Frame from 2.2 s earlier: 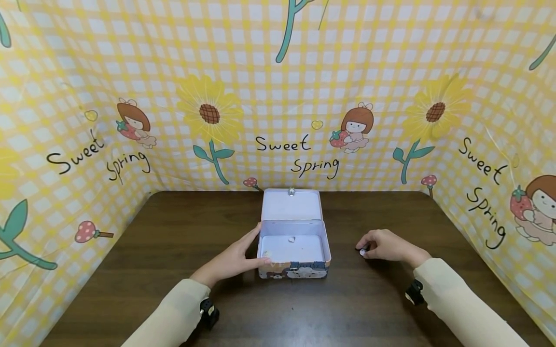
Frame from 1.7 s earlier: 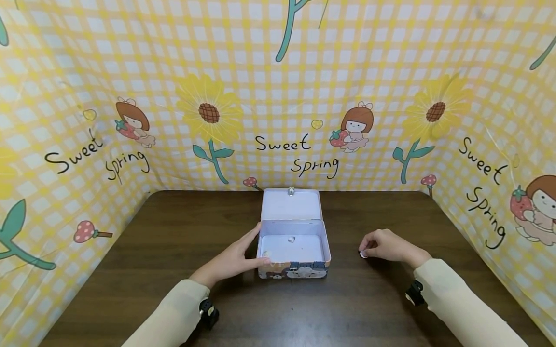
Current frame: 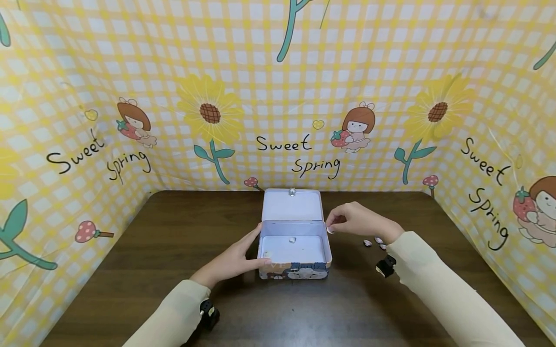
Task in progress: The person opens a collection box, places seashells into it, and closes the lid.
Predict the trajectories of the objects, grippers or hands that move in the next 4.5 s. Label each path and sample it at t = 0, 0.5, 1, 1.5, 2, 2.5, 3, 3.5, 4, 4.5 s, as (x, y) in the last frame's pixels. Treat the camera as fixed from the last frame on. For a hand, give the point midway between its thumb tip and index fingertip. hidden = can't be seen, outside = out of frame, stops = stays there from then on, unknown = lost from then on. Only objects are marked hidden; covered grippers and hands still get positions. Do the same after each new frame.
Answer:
small white seashell: (330, 230) (307, 230) (294, 236) (294, 242) stops
right hand: (318, 228) (296, 229) (283, 235) (283, 241) (285, 238) (295, 233) (317, 233) (338, 235) (351, 242) (354, 244)

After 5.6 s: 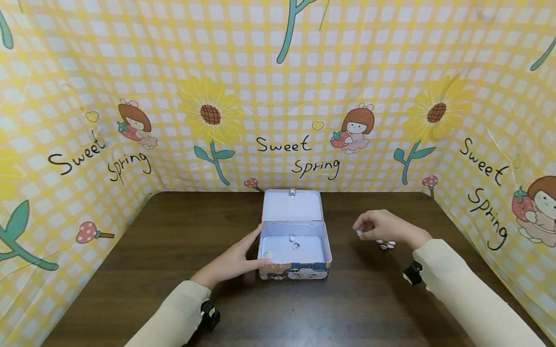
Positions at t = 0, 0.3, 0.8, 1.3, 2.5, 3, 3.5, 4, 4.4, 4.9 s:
small purple-gray seashell: (359, 232) (351, 227) (326, 224) (303, 227) (285, 243) (276, 258) stops
right hand: (347, 233) (339, 228) (315, 226) (293, 228) (278, 244) (283, 242) (298, 231) (324, 225) (344, 228) (359, 232)

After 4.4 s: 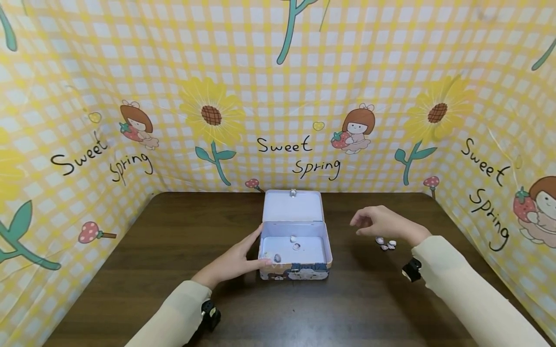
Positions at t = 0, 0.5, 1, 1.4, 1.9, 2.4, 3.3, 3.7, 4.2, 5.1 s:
small white seashell: (380, 241) (380, 241) (379, 241) (378, 241) (372, 237) (360, 230) (320, 227) (302, 237) (293, 246) (284, 255)
right hand: (344, 229) (360, 233) (367, 236) (367, 238) (360, 234) (349, 226) (307, 227) (291, 235) (284, 244) (285, 244)

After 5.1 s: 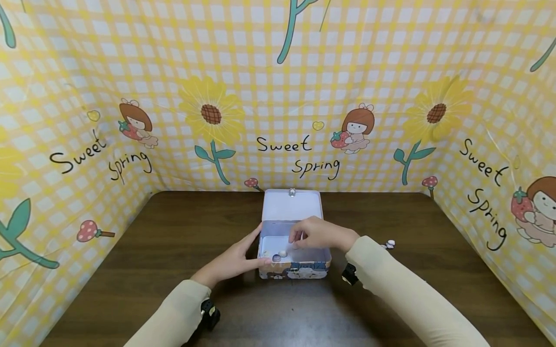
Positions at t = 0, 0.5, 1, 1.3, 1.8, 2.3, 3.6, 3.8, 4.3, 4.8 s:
small white seashell: (390, 242) (390, 242) (390, 242) (390, 242) (390, 242) (390, 242) (389, 239) (385, 236) (371, 230) (348, 227)
right hand: (284, 243) (290, 238) (313, 231) (333, 231) (358, 235) (375, 241) (375, 239) (372, 236) (358, 230) (337, 227)

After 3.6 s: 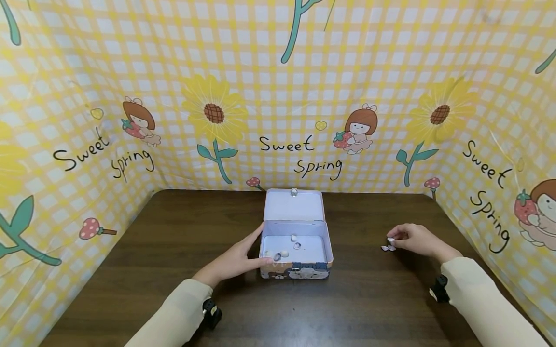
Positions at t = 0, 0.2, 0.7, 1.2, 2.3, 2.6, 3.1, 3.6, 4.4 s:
small white seashell: (391, 240) (387, 237) (373, 231) (350, 227) (306, 236) (299, 243) (296, 247) (294, 254) (294, 254)
right hand: (377, 240) (374, 237) (360, 230) (339, 228) (295, 236) (289, 242) (287, 247) (288, 244) (314, 229)

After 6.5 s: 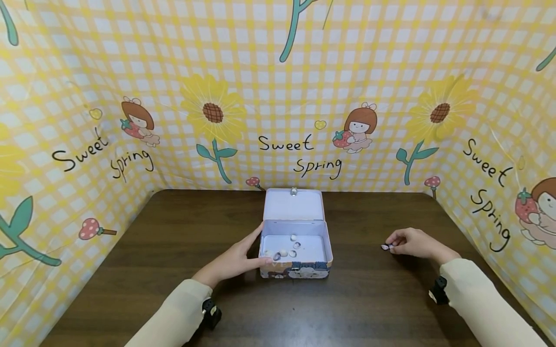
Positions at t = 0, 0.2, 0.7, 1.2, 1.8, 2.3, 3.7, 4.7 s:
small pale purple seashell: (391, 247) (391, 246) (388, 242) (380, 233) (358, 225) (332, 226) (288, 240) (286, 245)
right hand: (376, 247) (377, 247) (374, 242) (367, 233) (344, 224) (319, 225) (278, 240) (281, 237)

